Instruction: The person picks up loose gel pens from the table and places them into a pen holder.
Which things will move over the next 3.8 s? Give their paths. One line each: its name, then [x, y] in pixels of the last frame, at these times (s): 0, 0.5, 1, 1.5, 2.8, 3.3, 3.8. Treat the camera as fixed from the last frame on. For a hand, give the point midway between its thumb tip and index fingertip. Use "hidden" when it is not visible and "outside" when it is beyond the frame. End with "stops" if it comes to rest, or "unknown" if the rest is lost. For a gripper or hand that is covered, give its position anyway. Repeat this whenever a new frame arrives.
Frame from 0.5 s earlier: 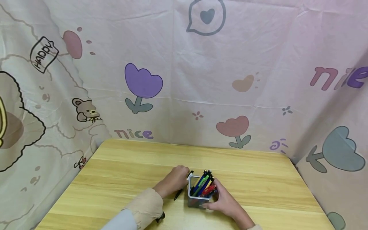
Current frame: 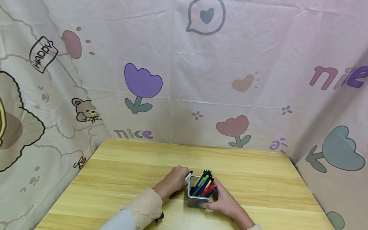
white gel pen with black ends: [183, 183] [182, 174] [189, 167] [200, 168] [203, 189] stops
left hand: [181, 183] [183, 171] [190, 165] [202, 165] [205, 189] stops

